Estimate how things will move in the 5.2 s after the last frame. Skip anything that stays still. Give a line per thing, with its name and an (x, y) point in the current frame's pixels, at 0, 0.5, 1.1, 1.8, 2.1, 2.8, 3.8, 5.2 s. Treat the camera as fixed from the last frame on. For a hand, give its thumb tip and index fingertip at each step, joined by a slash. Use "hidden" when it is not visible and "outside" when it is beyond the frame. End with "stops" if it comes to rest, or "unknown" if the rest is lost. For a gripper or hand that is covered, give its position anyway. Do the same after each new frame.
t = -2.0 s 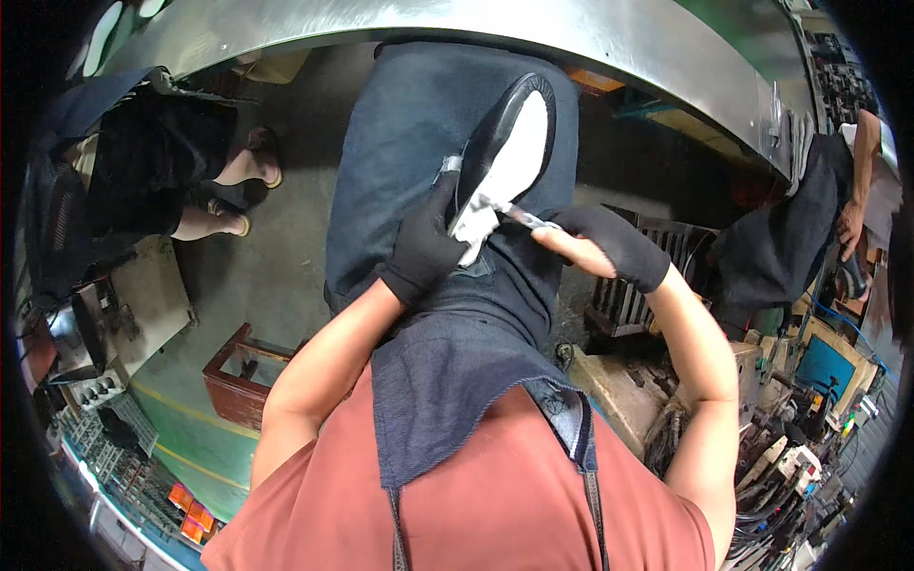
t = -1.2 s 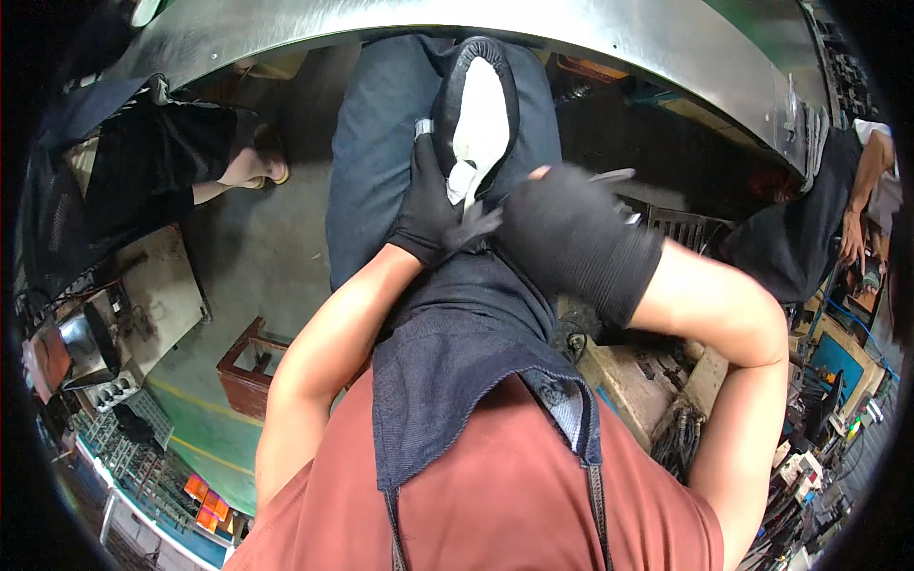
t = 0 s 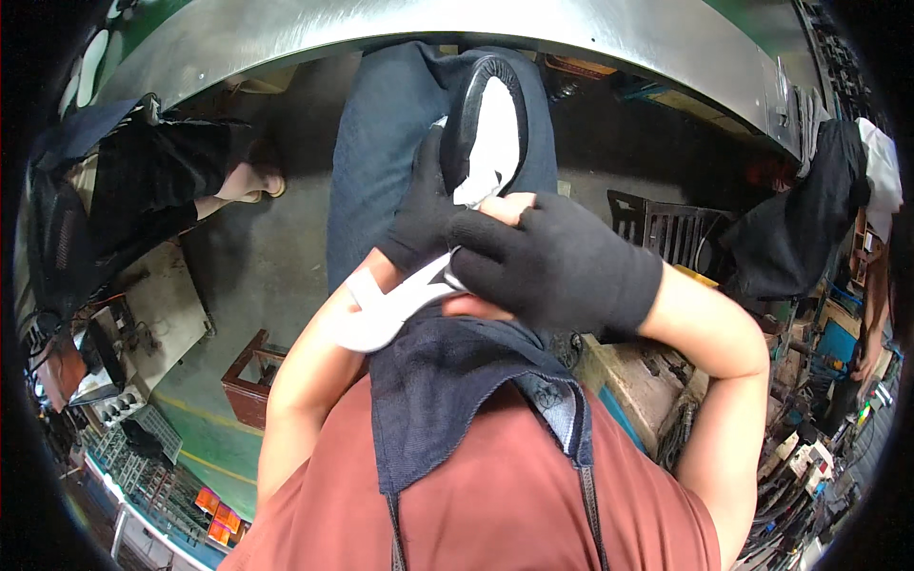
metal lasting pliers: (407, 297) (528, 179) (551, 195) (558, 200) (559, 198) (488, 176) (480, 308) (487, 177)
black leather shoe on last: (486, 146) (460, 159) outside outside outside outside hidden hidden
black leather shoe on last: hidden hidden outside outside outside (426, 141) (436, 243) (467, 171)
left hand: (512, 215)/(468, 131) (477, 212)/(427, 126) outside outside outside (423, 46)/(436, 52) (392, 180)/(439, 146) (431, 230)/(423, 175)
right hand: (486, 280)/(507, 242) (551, 204)/(566, 220) (548, 215)/(526, 244) (553, 216)/(531, 238) (553, 216)/(528, 236) (499, 216)/(485, 235) (475, 317)/(486, 294) (514, 195)/(536, 193)

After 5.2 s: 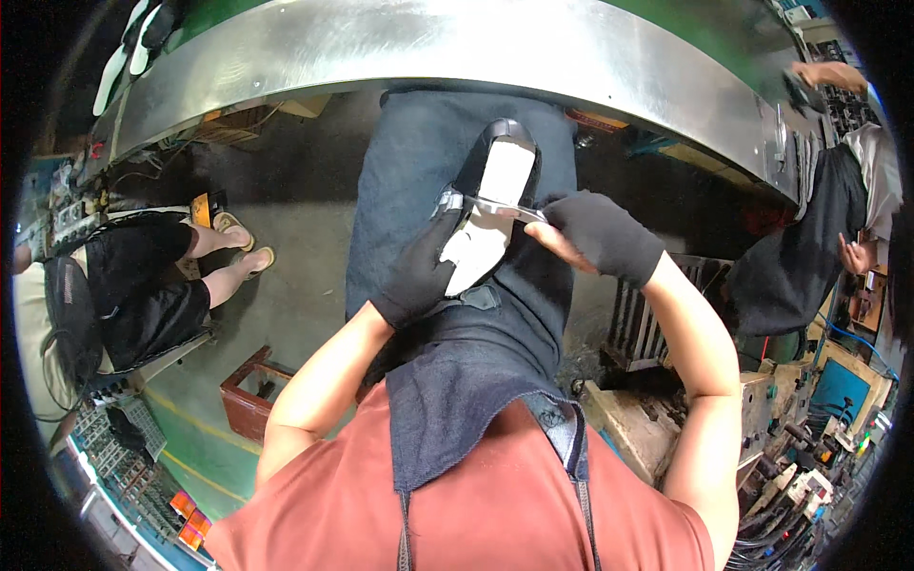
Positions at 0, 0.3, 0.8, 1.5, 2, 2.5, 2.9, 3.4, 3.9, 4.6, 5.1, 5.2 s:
metal lasting pliers: (511, 211) (515, 217) (494, 209) (479, 315) (485, 317) (527, 300) (525, 251) (526, 242) (499, 237) (479, 252) (532, 244) (497, 246)
black leather shoe on last: (493, 204) (491, 196) (491, 186) (510, 199) (505, 203) (464, 204) (515, 195) (504, 172) (472, 182) (489, 180) (493, 187) (495, 185)
left hand: (453, 258)/(451, 206) (470, 197)/(457, 165) (491, 243)/(459, 188) (498, 270)/(475, 219) (491, 290)/(453, 209) (455, 186)/(423, 129) (490, 268)/(460, 207) (481, 221)/(451, 184) (454, 211)/(450, 183) (491, 241)/(463, 176) (479, 202)/(460, 164) (489, 219)/(463, 158)
right hand: (534, 228)/(554, 230) (538, 237)/(555, 233) (549, 244)/(558, 229) (515, 325)/(520, 308) (507, 330)/(532, 308) (548, 323)/(560, 324) (548, 268)/(560, 274) (548, 256)/(568, 268) (521, 258)/(541, 253) (510, 256)/(542, 241) (550, 270)/(562, 280) (528, 266)/(542, 257)

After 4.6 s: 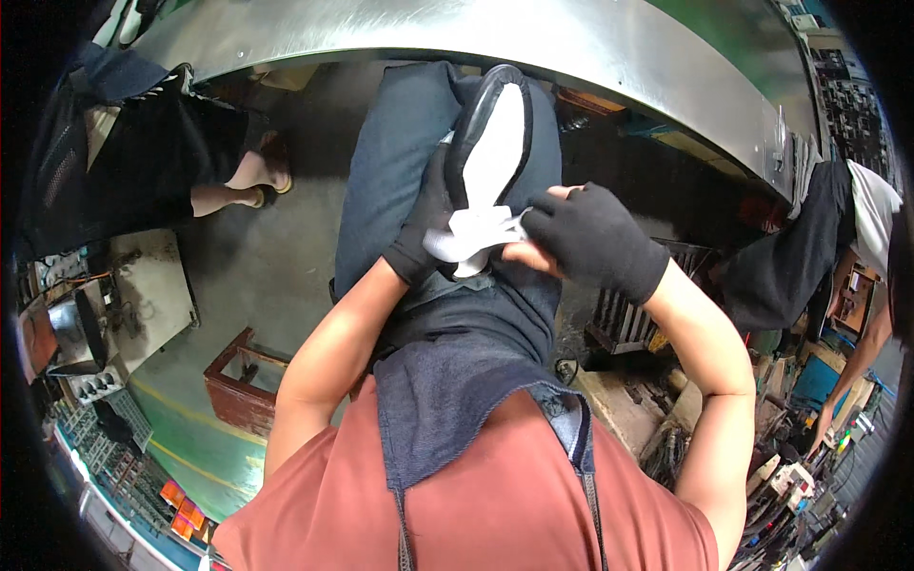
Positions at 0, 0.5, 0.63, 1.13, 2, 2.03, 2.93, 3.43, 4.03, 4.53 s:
metal lasting pliers: (483, 234) (536, 225) (505, 229) (539, 234) (521, 231) (520, 230) (541, 227) (467, 189) (476, 186) (499, 355)
black leather shoe on last: (488, 157) (492, 165) (494, 163) (512, 127) outside outside outside outside hidden hidden
black leather shoe on last: hidden hidden hidden outside outside outside (391, 193) (446, 168) (459, 181) (472, 282)
left hand: (492, 221)/(464, 153) (480, 180)/(459, 140) (492, 199)/(465, 134) (527, 116)/(505, 74) outside outside (367, 151)/(361, 108) (428, 57)/(471, 91) (475, 94)/(502, 133) (442, 229)/(470, 177)
right hand: (516, 239)/(547, 223) (555, 254)/(565, 263) (539, 251)/(551, 241) (538, 254)/(522, 275) (531, 249)/(519, 261) (530, 249)/(518, 261) (553, 236)/(524, 270) (487, 206)/(444, 218) (477, 214)/(469, 232) (490, 353)/(505, 319)

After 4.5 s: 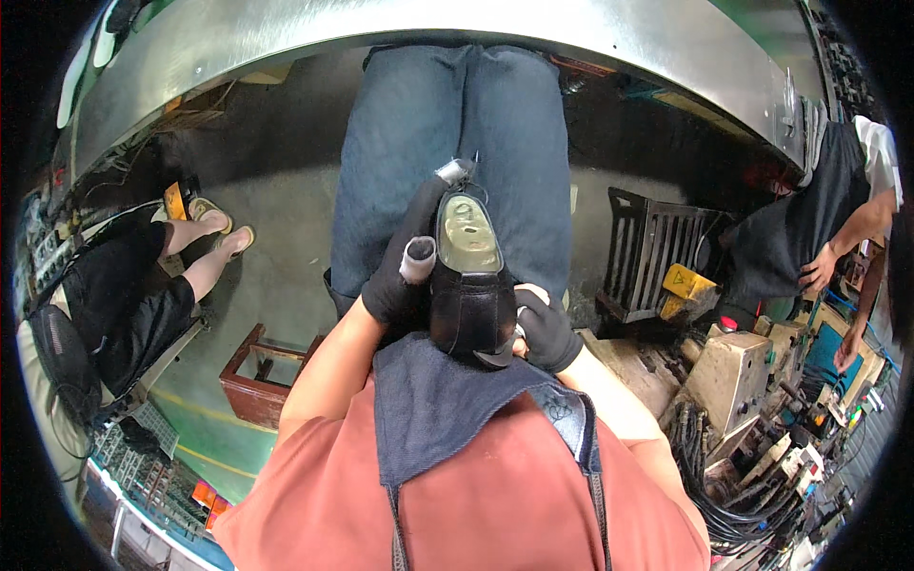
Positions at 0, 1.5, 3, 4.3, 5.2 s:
metal lasting pliers: (503, 350) (573, 185) (580, 273) (435, 313) (412, 396)
black leather shoe on last: (470, 274) (473, 162) (398, 179) (461, 129) (493, 147)
left hand: (426, 235)/(457, 167) (485, 167)/(442, 114) (374, 180)/(338, 78) (428, 177)/(416, 136) (498, 211)/(481, 140)
right hand: (493, 349)/(507, 311) (598, 209)/(614, 198) (586, 297)/(593, 308) (473, 289)/(471, 252) (464, 377)/(472, 337)

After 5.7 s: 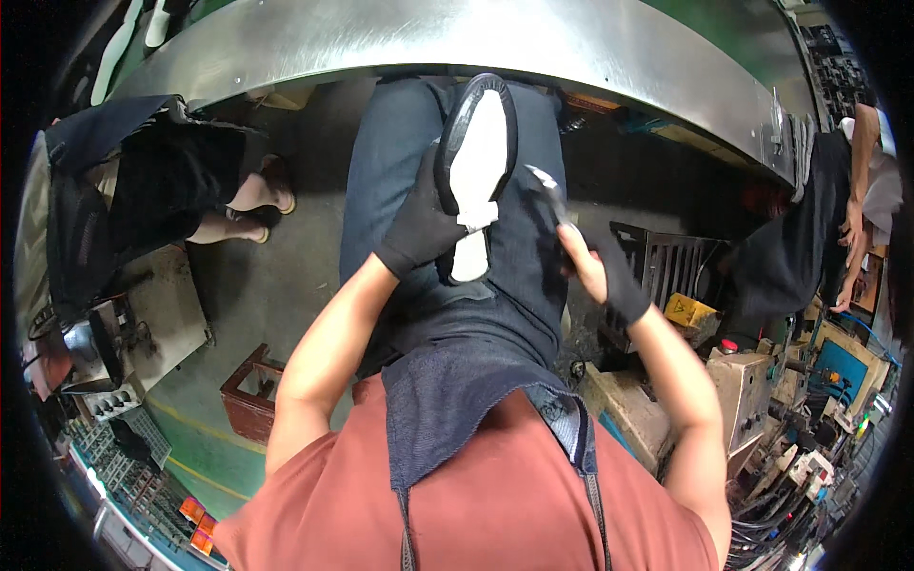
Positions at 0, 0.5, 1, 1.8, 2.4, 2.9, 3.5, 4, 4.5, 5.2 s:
metal lasting pliers: (551, 197) (562, 231) (557, 240) (559, 218) (506, 192) (501, 187) (517, 164) (466, 189) (500, 341) (484, 326)
black leather shoe on last: (476, 174) outside outside outside outside hidden hidden hidden hidden hidden
black leather shoe on last: hidden outside outside (452, 185) (485, 191) (478, 191) (488, 182) (449, 153) (447, 269) (426, 236)
left hand: (496, 222)/(456, 141) outside outside (456, 166)/(446, 121) (442, 64)/(496, 106) (452, 68)/(501, 106) (482, 67)/(515, 109) (402, 84)/(463, 109) (436, 196)/(454, 193) (452, 241)/(421, 192)
right hand: (560, 224)/(558, 257) (563, 245)/(543, 274) (556, 255)/(545, 279) (560, 240)/(549, 263) (534, 202)/(495, 216) (520, 204)/(491, 245) (537, 166)/(502, 188) (461, 216)/(458, 224) (496, 342)/(510, 310) (483, 343)/(499, 324)

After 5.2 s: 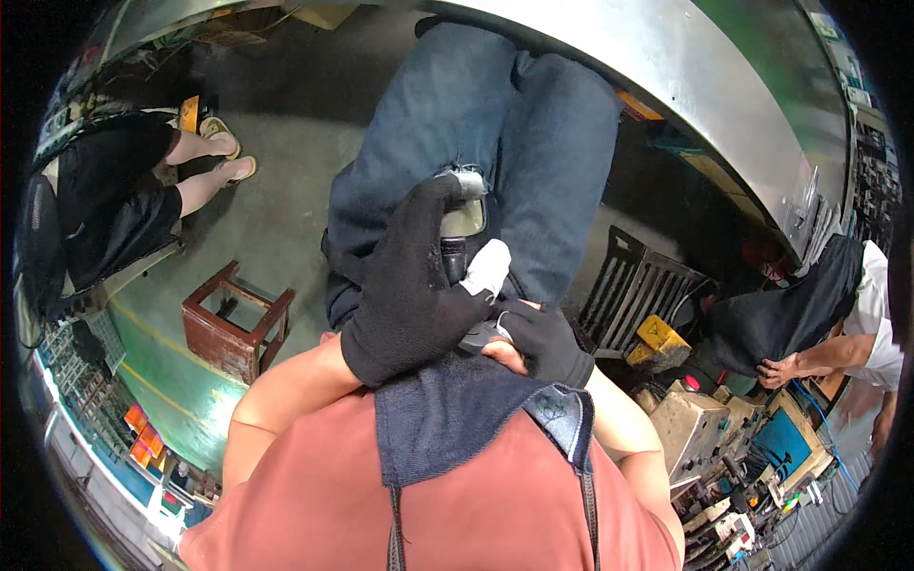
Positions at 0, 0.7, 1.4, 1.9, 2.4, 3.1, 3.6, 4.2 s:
metal lasting pliers: (486, 335) (531, 354) (561, 181) (489, 296) (502, 353) (562, 210) (562, 139) (519, 141)
black leather shoe on last: (460, 243) (487, 277) (524, 160) (495, 223) (487, 257) (517, 158) (496, 155) (496, 146)
left hand: (489, 255)/(471, 188) (474, 198)/(499, 183) (558, 34)/(586, 80) (517, 124)/(534, 132) (474, 138)/(502, 187) (487, 92)/(508, 94) (492, 174)/(463, 114) (491, 170)/(464, 107)
right hand: (480, 354)/(501, 337) (523, 358)/(547, 326) (578, 217)/(590, 250) (498, 322)/(519, 308) (514, 339)/(535, 311) (556, 281)/(567, 261) (577, 129)/(557, 162) (533, 163)/(570, 167)

